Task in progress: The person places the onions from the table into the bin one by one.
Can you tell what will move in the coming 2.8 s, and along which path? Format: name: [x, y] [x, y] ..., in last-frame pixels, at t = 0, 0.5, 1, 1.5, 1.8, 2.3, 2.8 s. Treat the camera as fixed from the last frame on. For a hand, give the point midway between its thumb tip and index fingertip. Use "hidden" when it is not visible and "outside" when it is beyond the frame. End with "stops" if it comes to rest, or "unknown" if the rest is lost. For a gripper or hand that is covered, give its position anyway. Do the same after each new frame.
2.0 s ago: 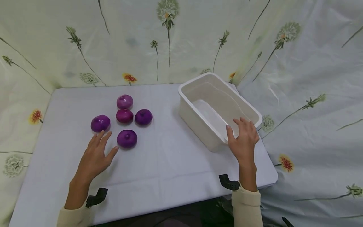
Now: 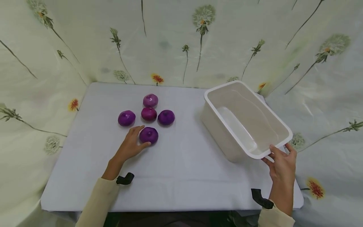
purple onion: [149, 136] [149, 136] [149, 136] [149, 136] [149, 137] [156, 126] [207, 107]
left hand: [155, 134] [157, 133] [158, 135] [158, 135] [159, 135] [166, 126] [216, 108]

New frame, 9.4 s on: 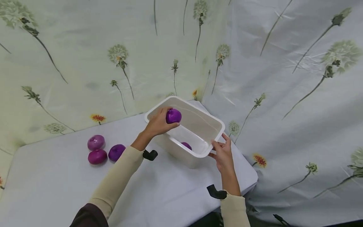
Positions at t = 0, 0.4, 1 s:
purple onion: [173, 117] [178, 119] [175, 138]

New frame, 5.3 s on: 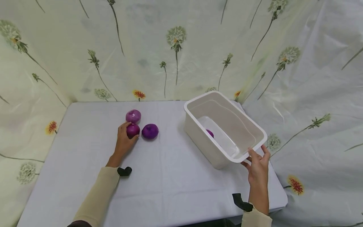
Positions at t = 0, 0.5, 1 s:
magenta onion: [133, 131] [129, 126] [153, 111]
left hand: [143, 128] [140, 125] [162, 111]

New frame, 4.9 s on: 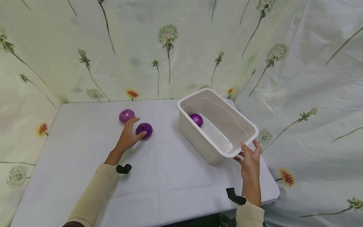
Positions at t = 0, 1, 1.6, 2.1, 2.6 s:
dark purple onion: [144, 131] [145, 130] [145, 131] [143, 131] [150, 121]
left hand: [151, 125] [155, 128] [155, 129] [154, 130] [161, 121]

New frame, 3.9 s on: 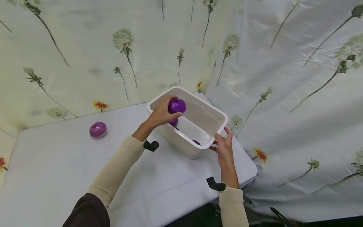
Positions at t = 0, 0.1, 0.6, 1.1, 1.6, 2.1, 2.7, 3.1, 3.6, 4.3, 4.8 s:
dark purple onion: [177, 107] [180, 107] [185, 113] [186, 113] [199, 133] stops
left hand: [187, 106] [189, 107] [195, 111] [196, 112] [186, 110] [160, 111] [119, 120] [107, 125] [103, 126] [106, 126] [107, 126]

